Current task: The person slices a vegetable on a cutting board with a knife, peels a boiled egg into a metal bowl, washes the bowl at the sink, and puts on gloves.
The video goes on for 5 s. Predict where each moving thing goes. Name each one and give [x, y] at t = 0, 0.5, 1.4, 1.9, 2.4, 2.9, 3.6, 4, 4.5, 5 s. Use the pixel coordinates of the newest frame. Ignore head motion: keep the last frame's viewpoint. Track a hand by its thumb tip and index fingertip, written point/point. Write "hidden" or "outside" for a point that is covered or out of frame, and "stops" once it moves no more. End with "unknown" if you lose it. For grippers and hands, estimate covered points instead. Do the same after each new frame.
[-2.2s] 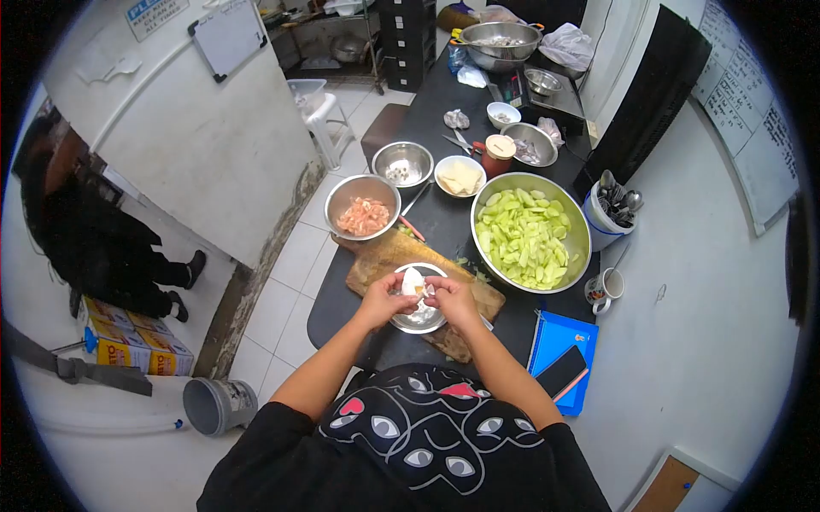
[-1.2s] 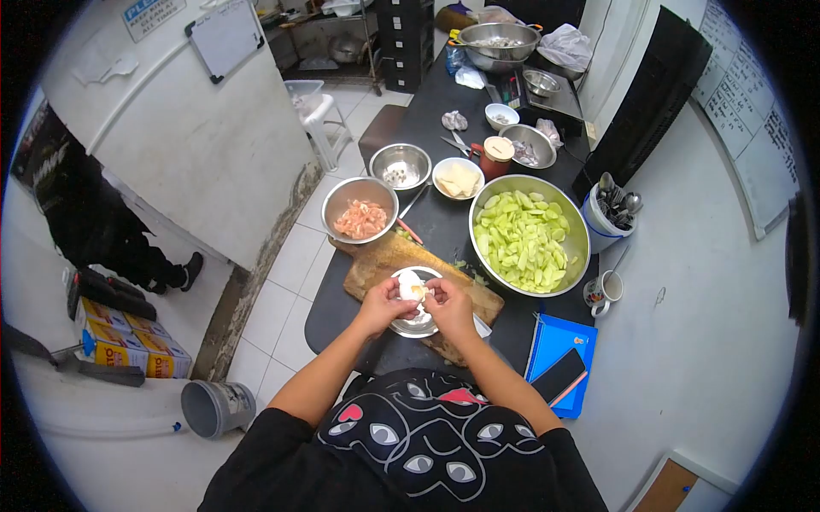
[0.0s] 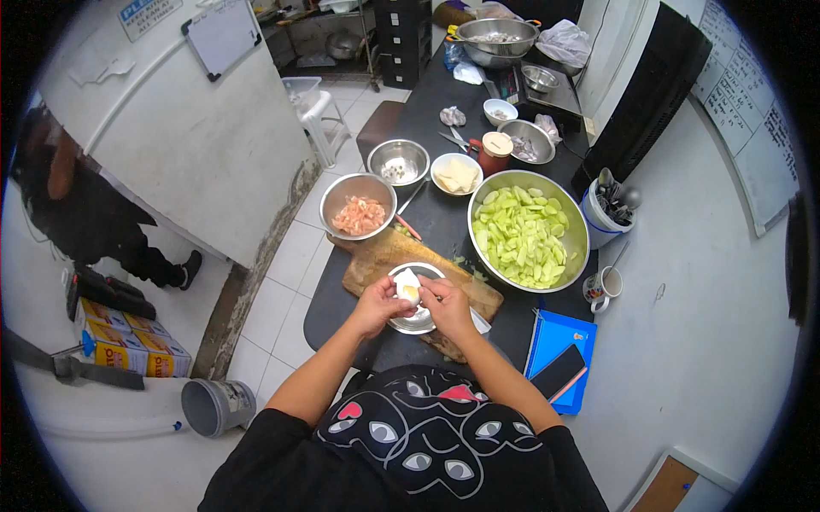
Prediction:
left hand: [409, 302]/[408, 282] [410, 304]/[411, 284] [401, 305]/[409, 286] [417, 298]/[417, 280] [420, 294]/[418, 277] [418, 296]/[417, 275] [405, 305]/[404, 276] [415, 300]/[404, 273] [416, 303]/[409, 274] [417, 285]/[408, 274]
right hand: [419, 293]/[420, 279] [425, 292]/[423, 283] [435, 287]/[432, 276] [427, 278]/[421, 284] [433, 271]/[431, 282] [430, 274]/[425, 287] [428, 289]/[425, 275] [419, 284]/[416, 280] stops

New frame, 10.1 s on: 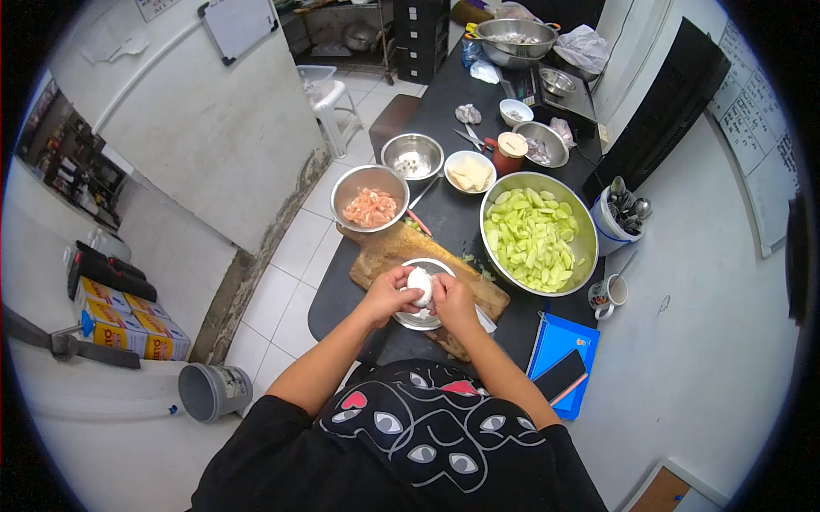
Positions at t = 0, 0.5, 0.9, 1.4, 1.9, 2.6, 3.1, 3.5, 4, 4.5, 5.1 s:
left hand: [422, 292]/[420, 272] [415, 295]/[418, 275] [420, 291]/[418, 273] [406, 284]/[405, 266] [413, 282]/[407, 266] [415, 278]/[410, 263] [410, 279]/[407, 261] [412, 277]/[405, 255] [412, 281]/[403, 253] [412, 281]/[404, 250] [406, 287]/[401, 248]
right hand: [434, 280]/[431, 281] [434, 283]/[429, 283] [435, 281]/[430, 280] [436, 286]/[435, 279] [420, 290]/[425, 275] [429, 285]/[427, 268] [431, 286]/[428, 270] [433, 282]/[432, 267] [429, 281]/[428, 268] [438, 280]/[434, 270] [448, 274]/[443, 267]

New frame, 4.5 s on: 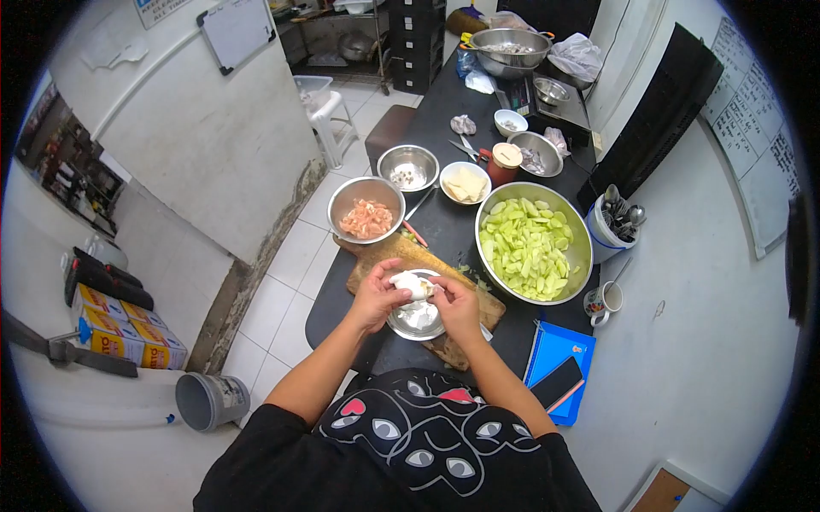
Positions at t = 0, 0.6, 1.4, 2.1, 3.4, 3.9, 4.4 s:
boiled egg: [411, 285] [408, 288] [406, 290] [408, 288] [411, 286] [425, 291] [505, 319]
left hand: [408, 292]/[400, 262] [403, 298]/[397, 259] [405, 301]/[395, 258] [416, 303]/[406, 258] [407, 299]/[401, 246] [429, 309]/[407, 249] [419, 316]/[420, 289]
right hand: [434, 291]/[430, 281] [444, 285]/[439, 278] [429, 296]/[432, 280] [423, 296]/[425, 284] [427, 312]/[419, 293] [430, 310]/[432, 276] [515, 334]/[505, 300]

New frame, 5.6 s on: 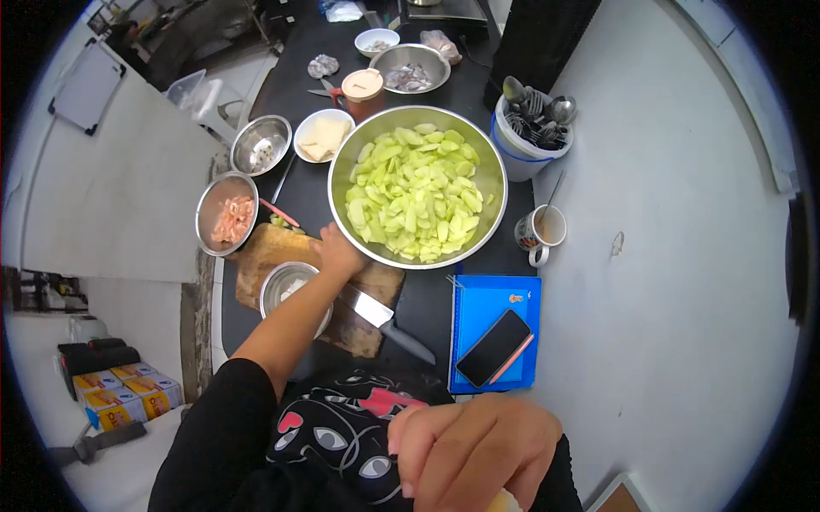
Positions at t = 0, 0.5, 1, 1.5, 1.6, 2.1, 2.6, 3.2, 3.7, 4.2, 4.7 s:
boiled egg: [505, 503] [465, 486] [479, 427] [474, 454] [482, 455] [486, 467] [486, 466] [402, 461] [403, 468] [379, 474] [359, 472]
left hand: [369, 244]/[349, 225] [365, 239]/[352, 226] [296, 295]/[291, 291] [279, 302]/[282, 298] [277, 298]/[282, 292] [384, 357]/[382, 352] [389, 355]/[389, 349] [281, 329]/[281, 326] [283, 332]/[286, 328] [286, 335]/[281, 330] [282, 330]/[283, 323]
right hand: outside outside/[424, 464] [507, 470]/[462, 381] [487, 499]/[467, 406] [494, 499]/[475, 406] [494, 507]/[482, 422] [494, 504]/[488, 423] [398, 500]/[410, 421] [394, 501]/[415, 431] [370, 509]/[396, 440] [350, 500]/[372, 443]

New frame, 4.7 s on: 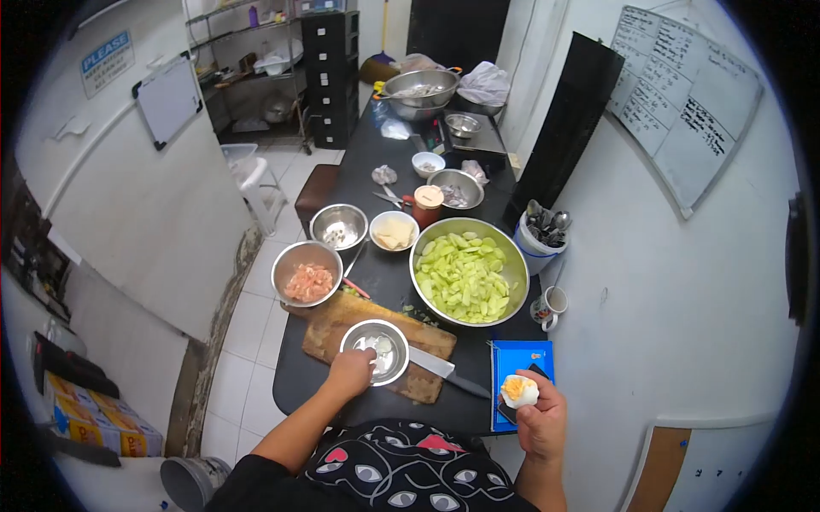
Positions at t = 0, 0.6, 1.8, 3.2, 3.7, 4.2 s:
boiled egg: [519, 390] hidden [497, 371] [633, 482] hidden hidden
left hand: [371, 367]/[371, 363] [340, 346]/[338, 331] [312, 497]/[310, 499] [299, 501]/[302, 504] unknown

